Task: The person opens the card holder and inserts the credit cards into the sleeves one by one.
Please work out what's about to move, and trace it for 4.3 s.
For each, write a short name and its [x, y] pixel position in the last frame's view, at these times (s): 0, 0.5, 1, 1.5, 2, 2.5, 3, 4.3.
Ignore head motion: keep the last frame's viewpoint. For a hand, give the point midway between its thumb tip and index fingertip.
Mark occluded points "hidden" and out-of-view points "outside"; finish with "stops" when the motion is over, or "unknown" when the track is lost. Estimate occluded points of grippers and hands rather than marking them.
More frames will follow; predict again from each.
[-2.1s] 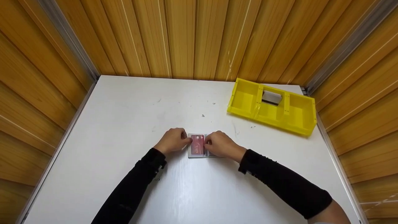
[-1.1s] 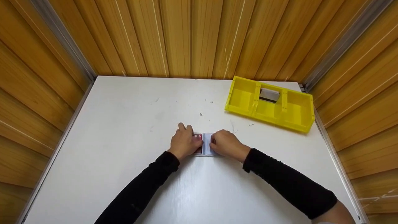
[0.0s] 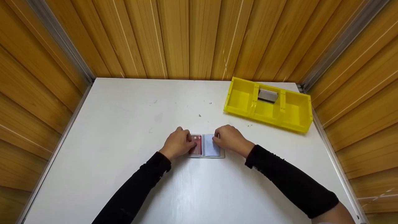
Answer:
right hand: [218, 142] [219, 140] [219, 140] [219, 139] [218, 137] [215, 138] [212, 134] [202, 141]

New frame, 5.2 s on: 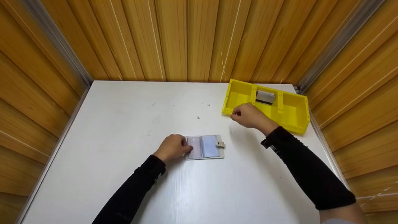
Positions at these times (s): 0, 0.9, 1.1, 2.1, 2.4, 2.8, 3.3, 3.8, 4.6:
white card with magnetic stripe: [266, 97] [266, 97] [264, 96] [264, 96] [264, 97] [264, 96] [269, 87] [245, 95] [211, 130]
right hand: [233, 122] [274, 101] [276, 100] [278, 96] [278, 97] [278, 97] [279, 96] [255, 101] [223, 135]

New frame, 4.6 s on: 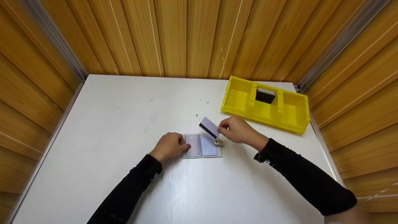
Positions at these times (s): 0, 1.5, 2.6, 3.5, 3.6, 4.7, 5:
white card with magnetic stripe: [210, 128] [208, 140] [207, 140] [200, 143] [200, 143] [195, 142] [194, 143]
right hand: [222, 133] [220, 146] [219, 146] [212, 148] [212, 148] [207, 151] [205, 152]

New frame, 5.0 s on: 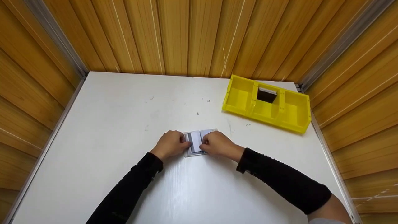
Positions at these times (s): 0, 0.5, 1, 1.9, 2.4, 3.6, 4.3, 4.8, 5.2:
right hand: [206, 150] [206, 149] [205, 150] [205, 151] [203, 152] [211, 149] [217, 139] stops

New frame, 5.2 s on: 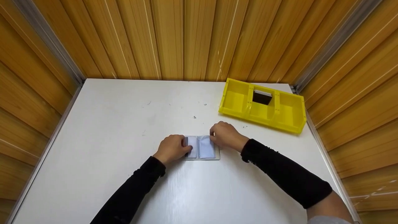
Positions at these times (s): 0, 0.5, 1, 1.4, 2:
right hand: [215, 140] [214, 140] [211, 137] [208, 137] [200, 136]

